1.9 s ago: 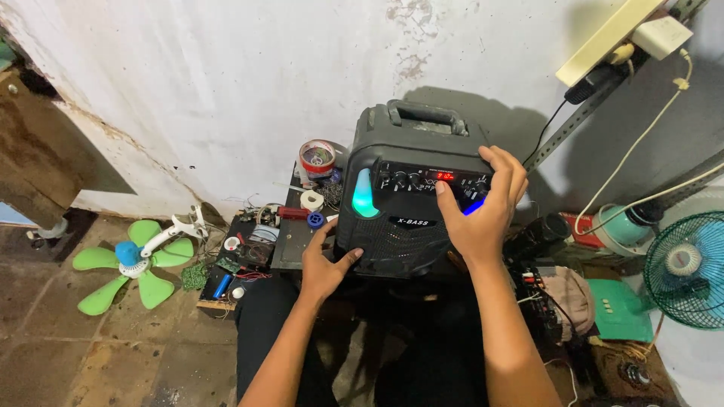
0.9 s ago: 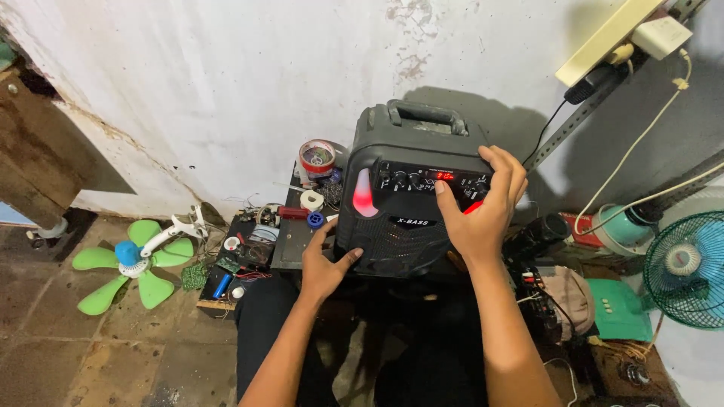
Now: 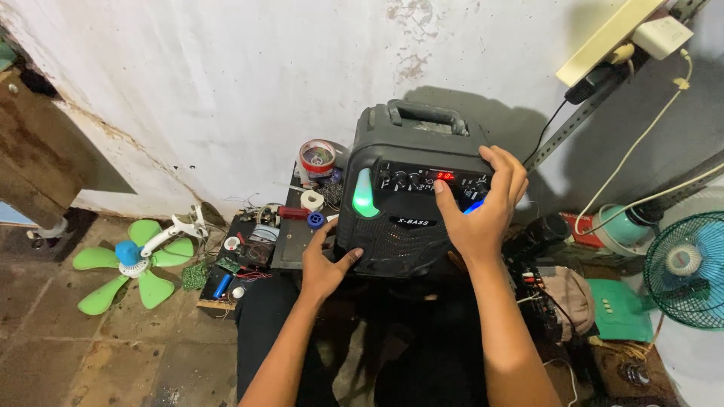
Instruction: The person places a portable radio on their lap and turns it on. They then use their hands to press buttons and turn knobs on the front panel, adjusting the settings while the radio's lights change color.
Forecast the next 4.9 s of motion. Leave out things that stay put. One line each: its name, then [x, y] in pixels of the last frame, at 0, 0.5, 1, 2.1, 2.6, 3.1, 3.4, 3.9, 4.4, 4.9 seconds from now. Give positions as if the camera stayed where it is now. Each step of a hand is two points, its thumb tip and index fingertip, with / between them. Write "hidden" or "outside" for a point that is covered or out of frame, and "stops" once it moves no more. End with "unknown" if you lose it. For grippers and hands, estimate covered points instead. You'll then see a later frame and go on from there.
right hand: [437, 179]/[479, 151] [437, 179]/[480, 151] [441, 181]/[480, 151] [471, 196]/[478, 174] [439, 185]/[478, 147] [435, 182]/[475, 149] [438, 180]/[476, 149] [442, 180]/[475, 150] [451, 179]/[477, 149] [452, 179]/[477, 149]

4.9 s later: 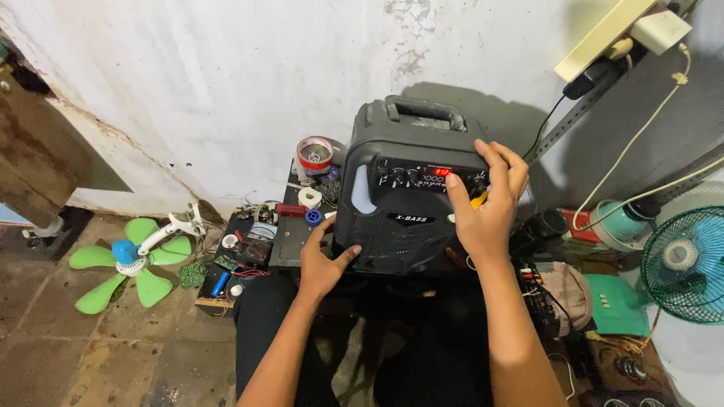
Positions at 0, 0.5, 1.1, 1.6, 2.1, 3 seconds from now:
right hand: [450, 175]/[475, 144] [447, 176]/[476, 145] [451, 175]/[475, 145] [448, 175]/[475, 145] [440, 177]/[474, 145] [471, 191]/[476, 174]

